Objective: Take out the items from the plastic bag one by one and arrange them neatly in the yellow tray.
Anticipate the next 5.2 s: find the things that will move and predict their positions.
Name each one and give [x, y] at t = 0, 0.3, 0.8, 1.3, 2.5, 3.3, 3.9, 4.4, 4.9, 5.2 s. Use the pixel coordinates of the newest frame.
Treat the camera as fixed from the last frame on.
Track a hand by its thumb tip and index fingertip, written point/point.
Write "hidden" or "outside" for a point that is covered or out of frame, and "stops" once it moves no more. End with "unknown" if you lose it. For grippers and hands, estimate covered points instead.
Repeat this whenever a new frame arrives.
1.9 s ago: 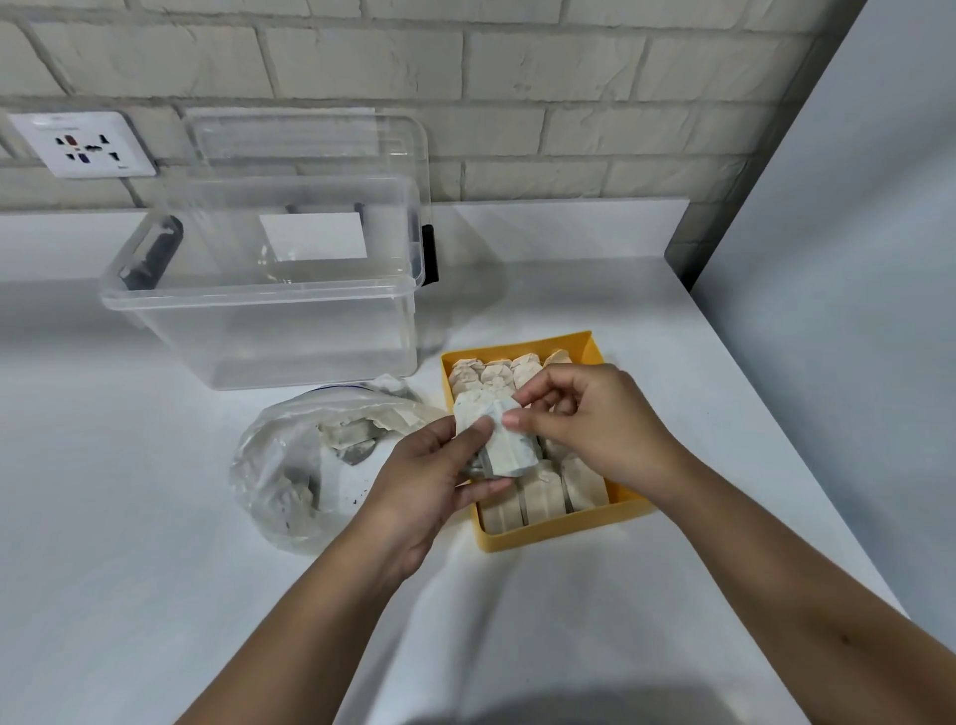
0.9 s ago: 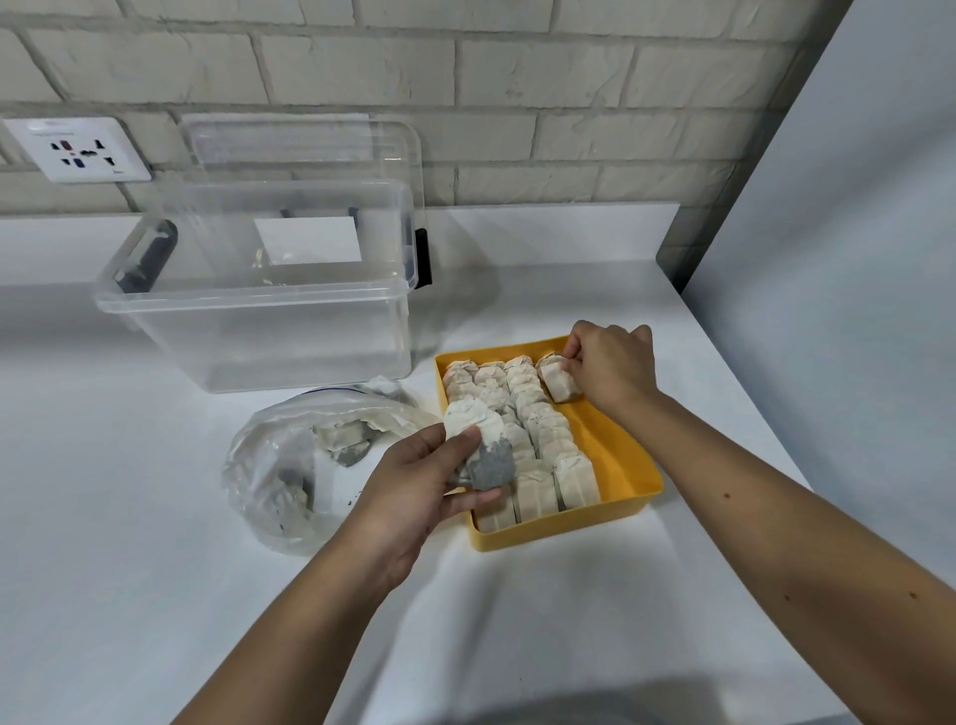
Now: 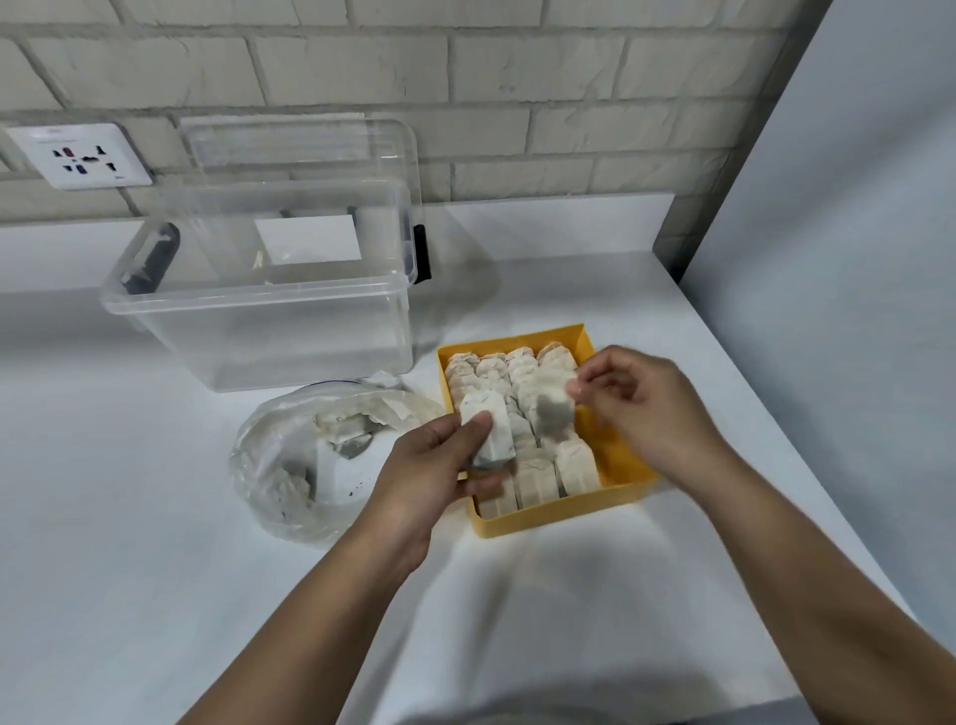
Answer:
white tea bag: [550, 404] [571, 385] [563, 378] [568, 379] [578, 382] hidden hidden hidden hidden hidden
white tea bag: [488, 429] [488, 430] [485, 436] [491, 437] [612, 357] [575, 392] [585, 405] hidden hidden hidden
white tea bag: hidden hidden hidden hidden [512, 435] [515, 433] [594, 364] [596, 415] [586, 407] [586, 407]
left hand: [488, 416]/[502, 424] [488, 417]/[498, 435] [479, 426]/[495, 436] [484, 421]/[491, 430] [502, 437]/[505, 441] [503, 434]/[506, 437] [526, 399]/[528, 405] [502, 415]/[507, 422] [484, 416]/[488, 422] [311, 425]/[317, 408]
right hand: [565, 386]/[573, 385] [573, 373]/[578, 371] [573, 354]/[573, 355] [565, 347]/[568, 338] [625, 343]/[618, 335] [591, 366]/[591, 362] [590, 343]/[599, 343] [582, 385]/[595, 387] [575, 378]/[582, 357] [443, 386]/[445, 378]

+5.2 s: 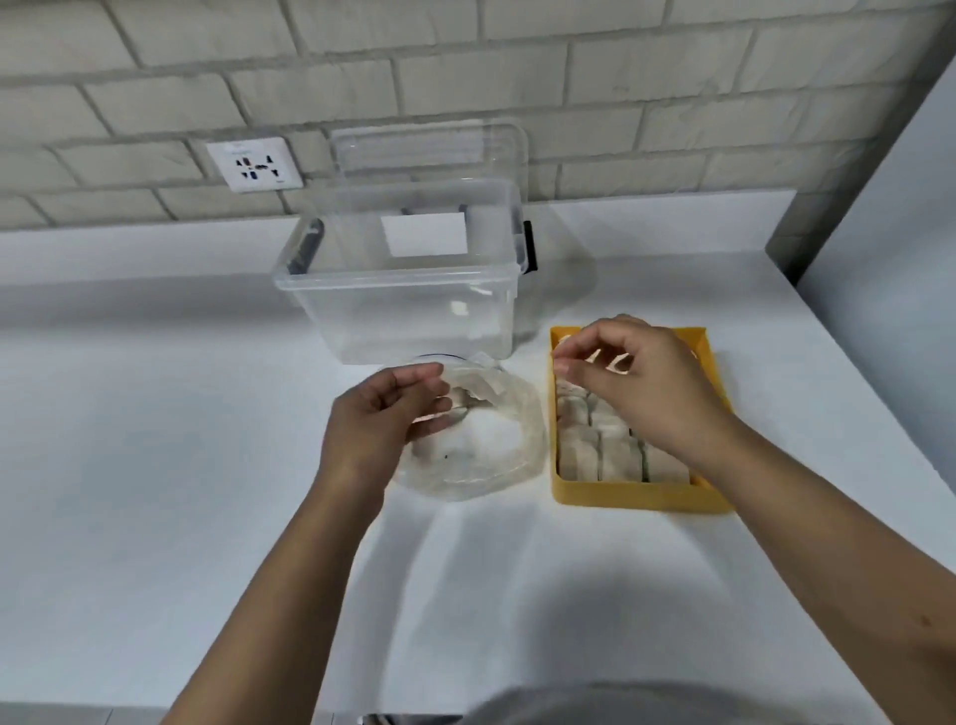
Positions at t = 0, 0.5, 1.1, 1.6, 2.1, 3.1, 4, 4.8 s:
clear plastic bag: [472, 431] [436, 437] [428, 427] [415, 430] [420, 431] [439, 434] stops
left hand: [435, 390]/[440, 376] [397, 416]/[410, 407] [410, 431]/[390, 410] [372, 451]/[377, 405] [389, 443]/[378, 400] [400, 417]/[406, 438] [373, 402]/[383, 413] [418, 422]/[421, 429]
right hand: [555, 363]/[557, 355] [447, 438]/[442, 423] [435, 422]/[424, 415] [404, 434]/[404, 415] [434, 432]/[434, 424] [444, 414]/[443, 404] [446, 429]/[455, 425] [446, 396]/[446, 405]

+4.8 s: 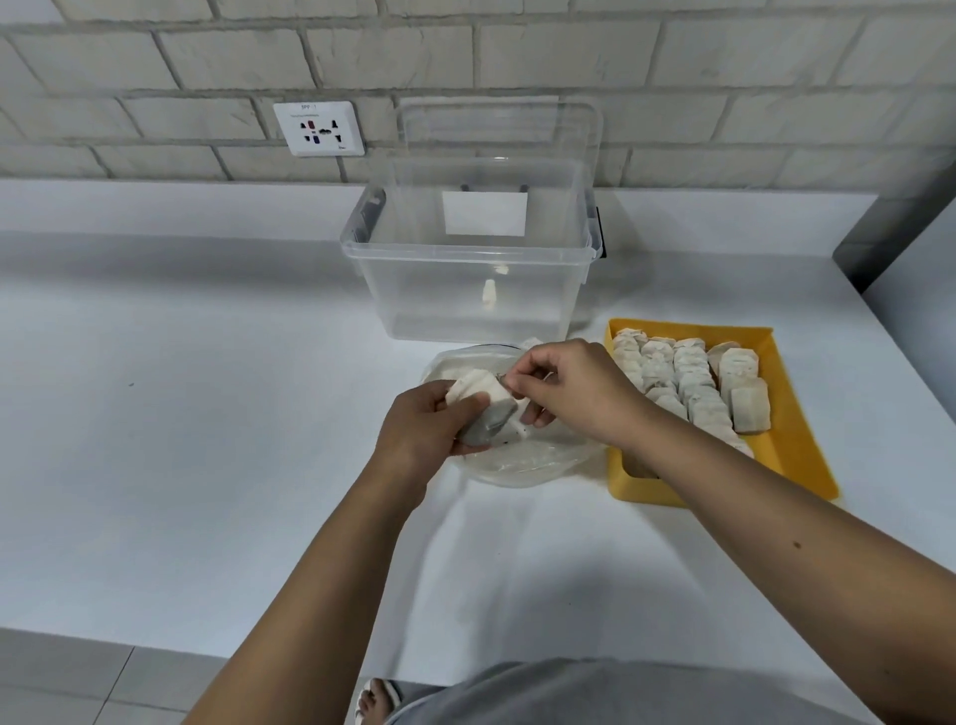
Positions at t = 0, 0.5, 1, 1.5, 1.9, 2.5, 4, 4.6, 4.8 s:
white tea bag: hidden hidden [502, 403] [531, 391] [627, 426] [774, 415] [779, 410] hidden hidden
white tea bag: [482, 407] [456, 416] [460, 410] [503, 405] [600, 422] [669, 395] [808, 388] [763, 412] [760, 413]
left hand: [484, 401]/[484, 408] [458, 400]/[455, 404] [445, 398]/[451, 406] [505, 371]/[524, 385] [617, 399]/[624, 397] [664, 377]/[679, 390] [677, 403]/[684, 404] stops
right hand: [514, 377]/[513, 387] [538, 398]/[525, 402] [528, 401]/[524, 408] [554, 410]/[553, 418] [616, 401]/[634, 400] [778, 396]/[777, 392] [807, 373]/[812, 367] [770, 392]/[778, 391] [767, 391]/[776, 392]

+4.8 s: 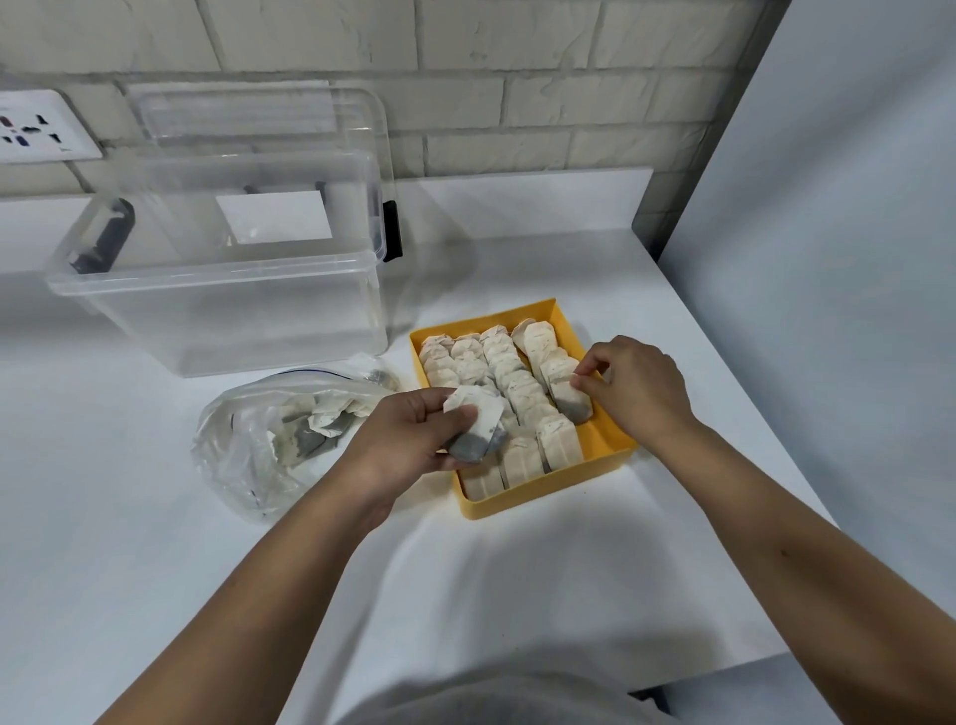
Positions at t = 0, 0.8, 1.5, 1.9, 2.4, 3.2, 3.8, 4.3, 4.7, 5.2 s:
clear plastic bag: [284, 442] [284, 442] [284, 442] [284, 442] [284, 442] [284, 442] [284, 442] [284, 442] [309, 448] [320, 446]
white tea bag: [474, 422] [516, 402] [591, 431] [583, 411] [582, 408] [582, 408] hidden hidden hidden hidden
white tea bag: hidden [479, 396] [491, 409] [496, 420] [553, 391] [597, 439] [586, 431] [576, 425] stops
left hand: [473, 410]/[487, 409] [488, 391]/[494, 400] [479, 402]/[473, 404] [486, 405]/[481, 410] [555, 374]/[553, 370] [470, 403]/[476, 402] [343, 408]/[350, 407] [326, 413]/[311, 346] [280, 358]/[296, 354] [277, 371]/[291, 362]
right hand: [570, 370]/[579, 369] [536, 380]/[543, 371] [590, 414]/[594, 409] [572, 376]/[573, 370] [563, 394]/[557, 362] [600, 420]/[607, 416] [545, 402]/[540, 369] [330, 465]/[317, 451] [328, 432]/[347, 382] [328, 428]/[323, 428]

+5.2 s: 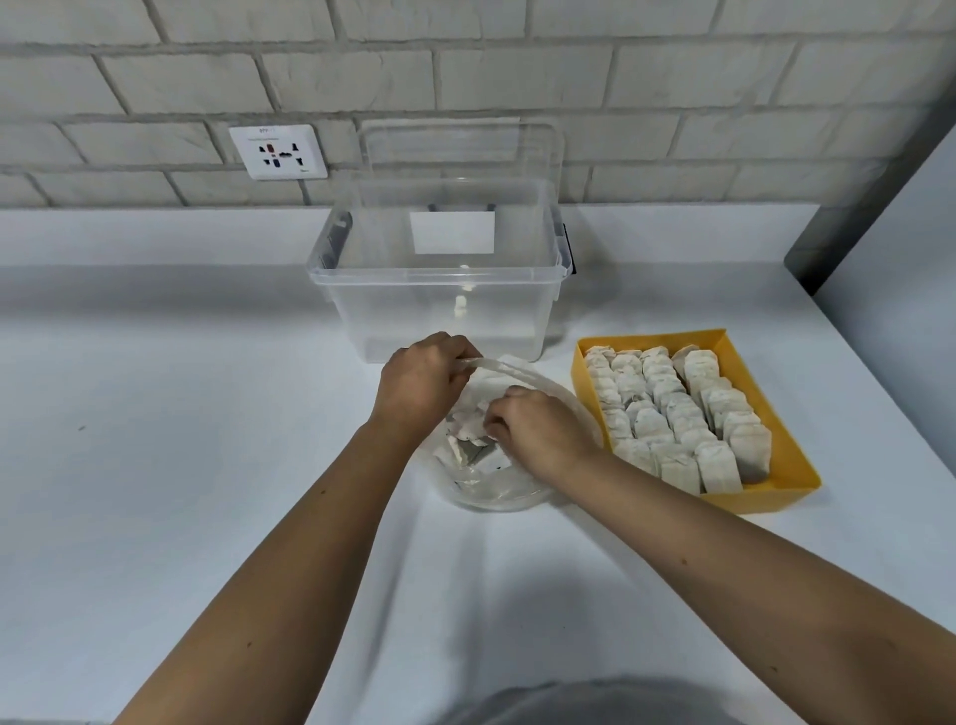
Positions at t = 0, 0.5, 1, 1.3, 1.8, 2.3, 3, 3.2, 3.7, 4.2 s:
white tea bag: hidden hidden hidden hidden hidden hidden [477, 434] [474, 436] [533, 436] [766, 420]
white tea bag: hidden hidden hidden hidden [510, 433] [502, 440] [445, 425] [445, 428] [499, 419] [652, 422]
white tea bag: hidden hidden [498, 428] [501, 424] [439, 396] [439, 408] hidden hidden hidden hidden
white tea bag: hidden hidden [475, 406] [475, 422] [422, 382] [425, 392] hidden hidden hidden hidden
left hand: [463, 364]/[473, 358] [460, 399]/[456, 359] [471, 400]/[478, 418] [466, 406]/[485, 433] [423, 395]/[433, 389] [420, 403]/[437, 404] [431, 414]/[440, 413] [431, 417]/[440, 417] [489, 399]/[487, 417] [644, 405]/[637, 421]
right hand: [495, 422]/[487, 421] [494, 421]/[489, 425] [507, 421]/[506, 417] [509, 402]/[509, 399] [527, 429]/[506, 421] [515, 421]/[518, 426] [495, 437]/[485, 430] [474, 438]/[478, 424] [537, 420]/[536, 419] [783, 404]/[785, 405]

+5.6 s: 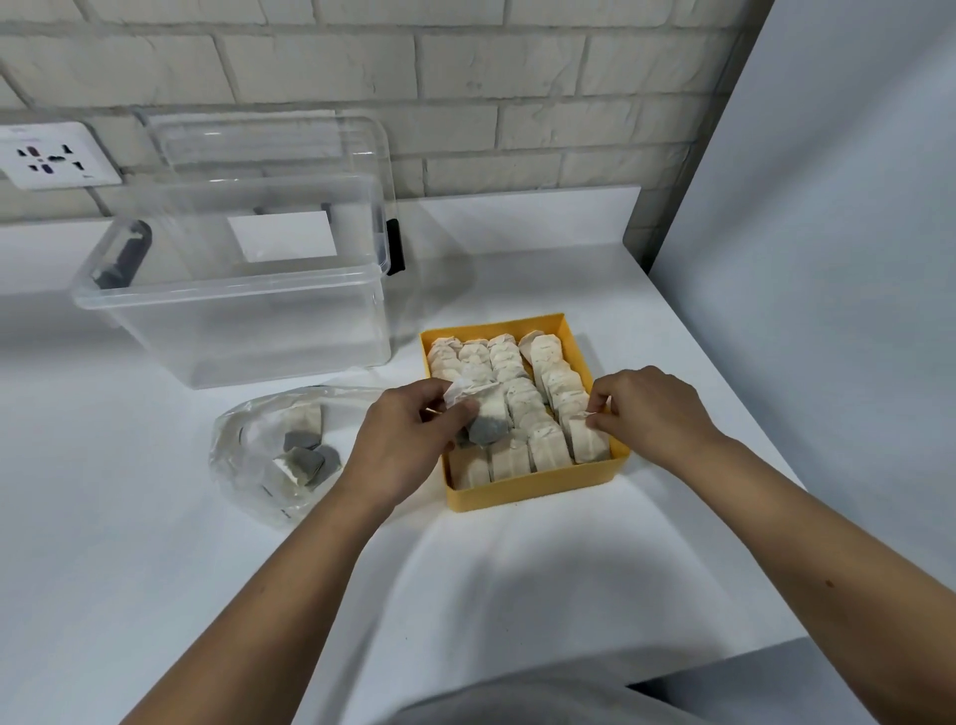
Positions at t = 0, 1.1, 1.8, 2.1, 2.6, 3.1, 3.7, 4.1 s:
white tea bag: [484, 413] [594, 423] [593, 430] [589, 432] [591, 437] hidden hidden hidden
white tea bag: hidden [501, 424] [490, 422] [487, 418] [530, 416] [592, 437] [588, 439] hidden
white tea bag: hidden hidden hidden hidden [503, 430] [488, 424] [488, 419] [522, 446]
left hand: [473, 398]/[462, 413] [489, 406]/[483, 422] [478, 409]/[474, 424] [473, 402]/[468, 416] [509, 429]/[497, 408] [489, 416]/[484, 407] [490, 412]/[485, 406] [523, 433]/[513, 420]
right hand: [585, 410]/[593, 406] [603, 395]/[614, 399] [595, 406]/[601, 407] [583, 403]/[589, 394] [533, 402]/[542, 396] [592, 421]/[597, 418] [593, 432]/[595, 406] [517, 421]/[530, 414]

